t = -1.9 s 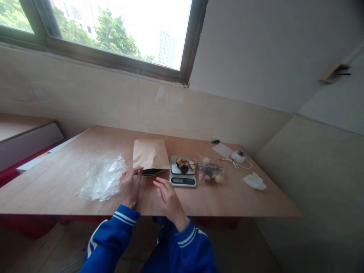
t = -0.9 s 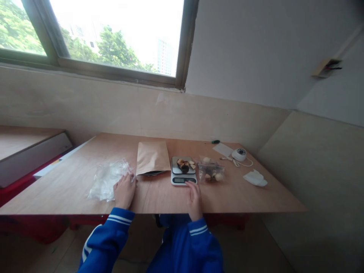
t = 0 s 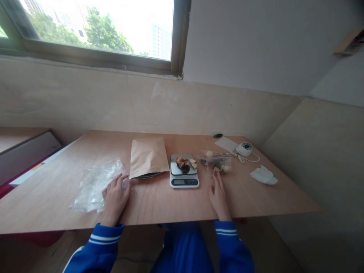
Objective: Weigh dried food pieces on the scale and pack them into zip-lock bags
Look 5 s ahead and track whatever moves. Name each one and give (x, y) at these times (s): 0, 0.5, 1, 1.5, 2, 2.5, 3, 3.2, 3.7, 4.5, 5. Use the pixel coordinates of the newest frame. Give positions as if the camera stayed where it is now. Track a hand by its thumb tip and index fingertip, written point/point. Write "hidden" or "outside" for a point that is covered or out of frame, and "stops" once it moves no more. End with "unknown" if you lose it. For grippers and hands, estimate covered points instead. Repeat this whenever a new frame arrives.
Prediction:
left hand: (129, 182)/(128, 176) (131, 182)/(132, 172) (131, 182)/(132, 172) (133, 180)/(132, 170) (141, 175)/(141, 171) (134, 176)/(135, 173) (131, 177)/(131, 173) (131, 178)/(131, 174) (131, 178)/(131, 174) (134, 180)/(136, 176) (134, 180)/(136, 177)
right hand: (211, 184)/(213, 173) (180, 171)/(177, 160) (183, 168)/(176, 162) (184, 173)/(180, 165) (177, 184)/(169, 180) (202, 170)/(198, 164) (199, 160)/(197, 159) (194, 162)/(190, 159) (173, 177)/(162, 175) (148, 181)/(146, 182) (153, 184)/(150, 183)

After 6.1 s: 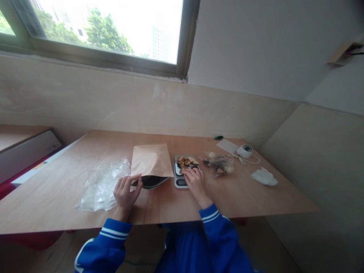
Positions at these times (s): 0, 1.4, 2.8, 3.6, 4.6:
brown kraft paper pouch: (152, 163) (150, 155) stops
clear zip-lock bag: hidden hidden (165, 171) (176, 172) (171, 173)
left hand: (139, 179)/(140, 176) (132, 176)/(133, 171) (166, 189)/(169, 180) (169, 186)/(169, 186) (165, 176)/(162, 175)
right hand: (185, 173)/(181, 173) (210, 182)/(204, 180) (177, 188)/(173, 185) (176, 184)/(176, 185) (196, 171)/(194, 172)

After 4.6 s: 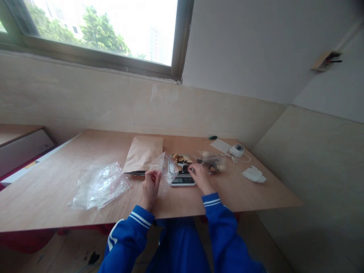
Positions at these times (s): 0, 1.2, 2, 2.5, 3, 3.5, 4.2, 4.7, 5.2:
bunch of brown dried slices: (179, 159) (179, 159) (179, 159) (181, 161) (177, 160) (172, 165) hidden hidden hidden
right hand: (190, 170)/(188, 170) (177, 169)/(178, 163) (181, 163)/(179, 159) (187, 161)/(184, 161) (180, 159)/(177, 157) (166, 165)/(163, 162) (175, 165)/(176, 157) (178, 165)/(177, 161) (178, 158)/(180, 154)

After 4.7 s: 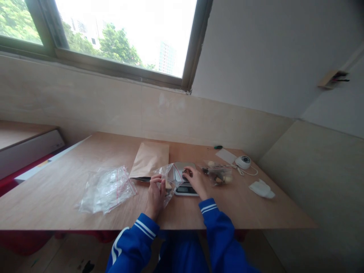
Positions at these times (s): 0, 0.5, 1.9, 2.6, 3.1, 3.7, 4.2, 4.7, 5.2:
clear zip-lock bag: (169, 182) (170, 182) (176, 182) (179, 195) (182, 196) stops
left hand: (162, 181)/(161, 181) (163, 181)/(161, 181) (160, 180)/(159, 174) (168, 179)/(168, 182) (171, 181)/(169, 185) (170, 181)/(169, 183) stops
right hand: (184, 173)/(183, 169) (185, 166)/(187, 162) (193, 176)/(191, 172) (194, 186)/(189, 188) (200, 187)/(197, 188) (202, 187)/(198, 188) (203, 187)/(199, 187) stops

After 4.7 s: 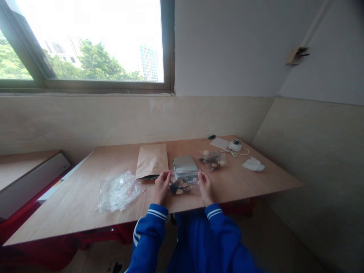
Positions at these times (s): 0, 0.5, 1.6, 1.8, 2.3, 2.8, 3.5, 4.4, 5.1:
right hand: (200, 173)/(198, 174) (200, 173)/(198, 173) (196, 174)/(195, 173) (196, 174)/(195, 173) (196, 174)/(195, 174) (195, 174)/(194, 174) (193, 175)/(192, 175) stops

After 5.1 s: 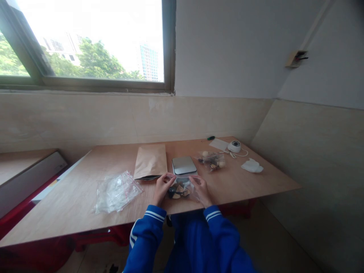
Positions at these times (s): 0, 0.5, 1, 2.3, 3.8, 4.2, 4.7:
right hand: (190, 177)/(189, 176) (188, 178)/(188, 179) (187, 179)/(187, 179) (186, 180)/(186, 180) (182, 178)/(181, 181) (181, 177)/(180, 180) (185, 179)/(182, 180)

